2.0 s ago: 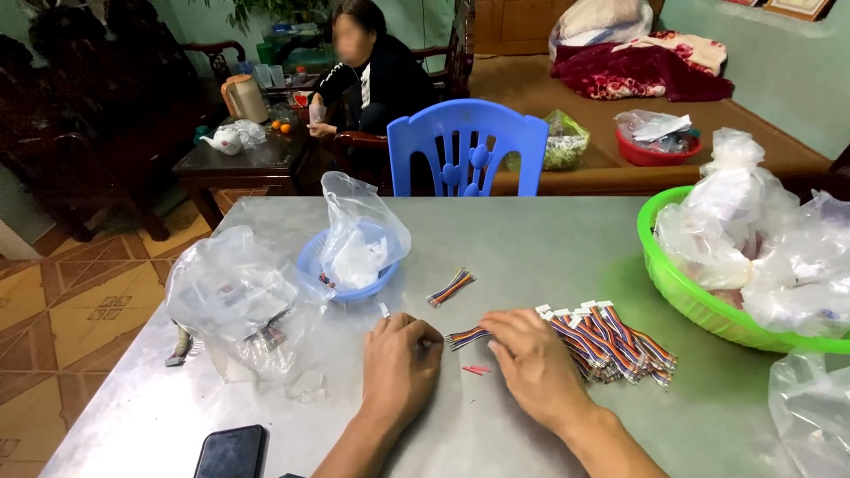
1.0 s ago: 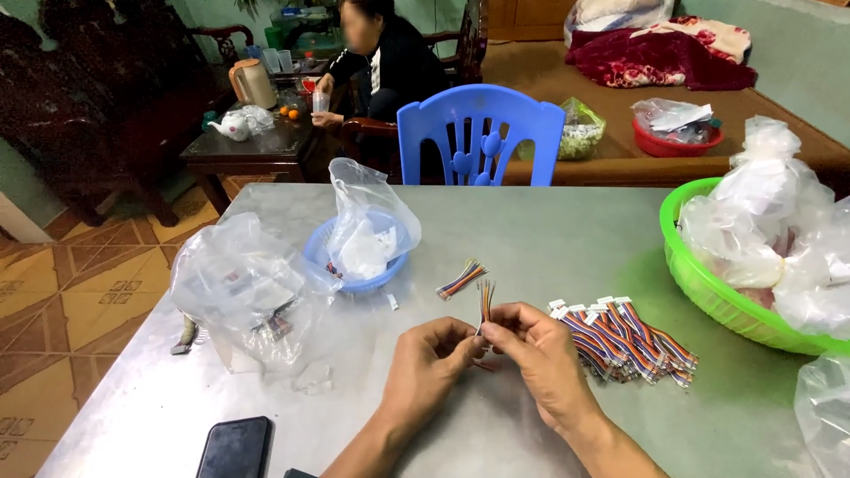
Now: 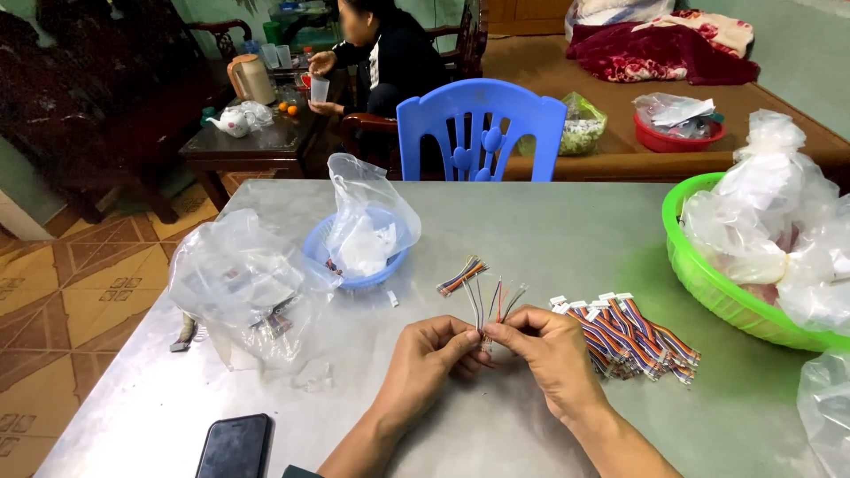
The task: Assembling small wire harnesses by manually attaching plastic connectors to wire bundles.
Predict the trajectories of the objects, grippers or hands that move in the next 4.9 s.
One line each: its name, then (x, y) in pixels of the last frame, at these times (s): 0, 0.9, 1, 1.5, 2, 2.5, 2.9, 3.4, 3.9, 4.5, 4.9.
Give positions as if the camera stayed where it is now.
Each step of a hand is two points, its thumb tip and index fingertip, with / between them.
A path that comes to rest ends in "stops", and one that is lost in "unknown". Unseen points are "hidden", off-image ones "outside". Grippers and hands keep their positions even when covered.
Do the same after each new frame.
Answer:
multicolored wire bundle: (493, 316) (529, 320) (531, 319) (515, 318) (507, 327) (506, 328) (502, 330) stops
white plastic connector: hidden hidden hidden (461, 317) (468, 320) (470, 325) (470, 328) stops
left hand: (477, 331)/(482, 347) (430, 347)/(427, 347) (431, 340)/(429, 339) (465, 321)/(457, 312) (465, 326)/(471, 310) (468, 328)/(475, 315) (467, 333)/(472, 321) (474, 329)/(473, 328) (478, 332)/(475, 332) (473, 338)/(479, 322) (475, 337)/(480, 320)
right hand: (487, 327)/(496, 339) (512, 307)/(517, 313) (514, 309)/(519, 316) (490, 329)/(496, 331) (489, 334)/(486, 333) (487, 336)/(485, 336) (481, 342)/(481, 342) (486, 332)/(486, 330) (487, 333)/(488, 332) stops

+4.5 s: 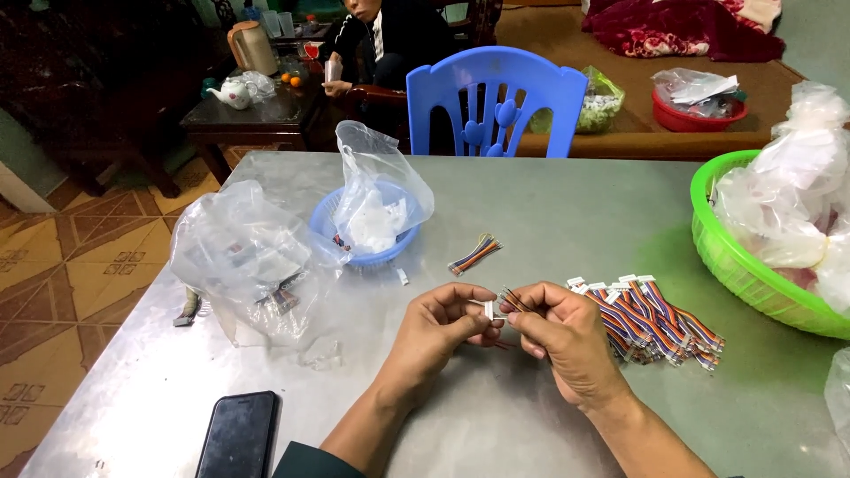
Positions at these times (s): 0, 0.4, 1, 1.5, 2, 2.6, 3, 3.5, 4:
right hand: (511, 316)/(510, 313) (507, 315)/(505, 314) (511, 316)/(507, 313) (503, 312)/(507, 315) (503, 317)/(506, 318) (515, 314)/(514, 311) (513, 320)/(528, 323) (510, 314)/(524, 321) (505, 320)/(516, 321)

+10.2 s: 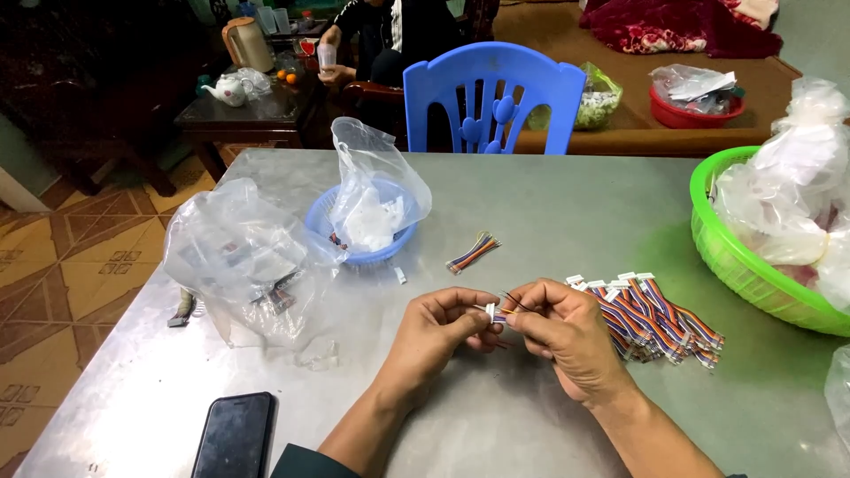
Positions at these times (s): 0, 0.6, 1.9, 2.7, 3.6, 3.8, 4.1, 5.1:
right hand: (509, 318)/(525, 322) (509, 319)/(520, 324) (503, 320)/(515, 325) (511, 317)/(522, 321) (504, 312)/(507, 315) (502, 315)/(507, 319) (507, 314)/(513, 316) (504, 317)/(515, 323)

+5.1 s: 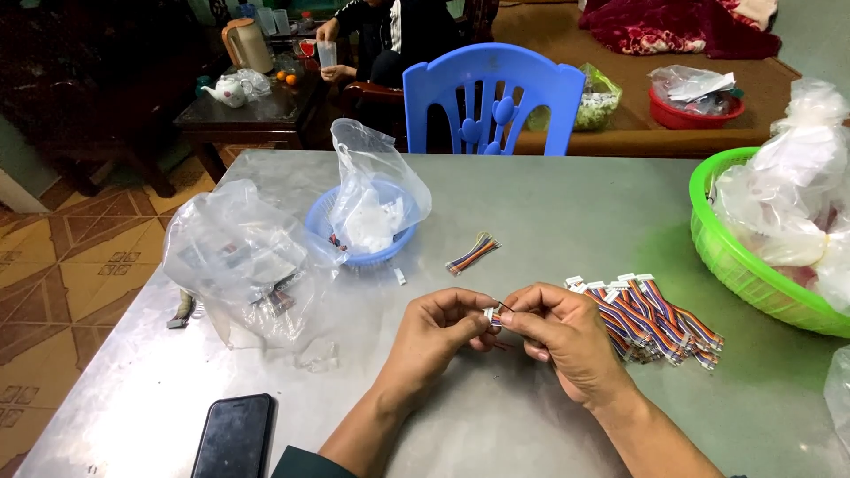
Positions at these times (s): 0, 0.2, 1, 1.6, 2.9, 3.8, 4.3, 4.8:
bunch of multicolored wire harnesses: (644, 321) (644, 321) (644, 321) (644, 321) (644, 321) (552, 328) (549, 328) (541, 329)
left hand: (488, 318)/(496, 309) (487, 319)/(497, 311) (491, 315)/(497, 309) (489, 315)/(496, 309) (483, 315)/(492, 308) (480, 312)/(477, 288) (508, 364)/(528, 317) (496, 344)/(494, 334)
right hand: (503, 318)/(514, 323) (505, 312)/(512, 316) (512, 319)/(520, 324) (511, 322)/(519, 327) (497, 317)/(498, 324) (564, 304)/(577, 285) (385, 275)/(379, 276) (387, 183)/(376, 178)

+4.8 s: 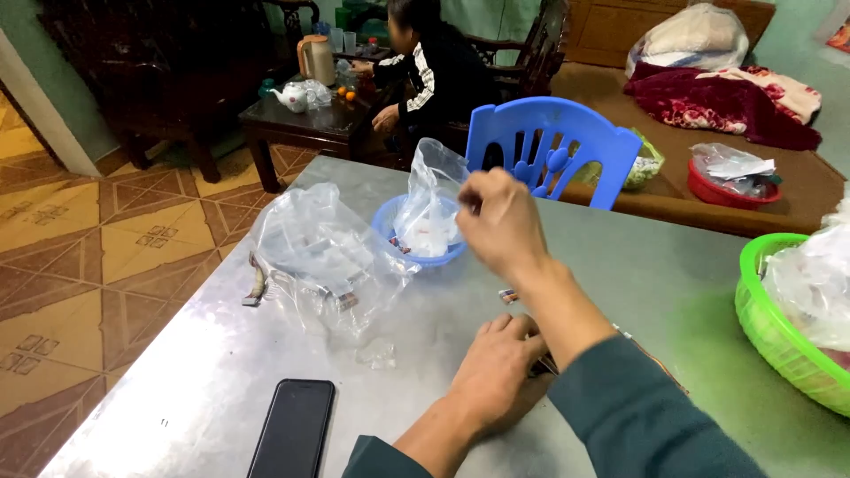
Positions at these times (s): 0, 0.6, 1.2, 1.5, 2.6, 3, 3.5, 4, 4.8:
bunch of multicolored wire harnesses: (607, 367) (596, 367) (576, 371) (564, 384) (567, 399) (567, 392) (569, 398) stops
left hand: (550, 375)/(547, 365) (539, 370)/(554, 345) (537, 353)/(536, 305) (523, 351)/(540, 306) (544, 354)/(547, 332) (542, 331)/(544, 329) (524, 325)/(526, 320) (535, 328)/(536, 329) (534, 331)/(536, 308)
right hand: (472, 209)/(461, 203) (582, 343)/(615, 355) (585, 373)/(576, 322) (564, 361)/(547, 334) (559, 361)/(549, 339) (571, 350)/(564, 321) (577, 346)/(571, 328) (575, 349)/(564, 324) (582, 343)/(575, 319)

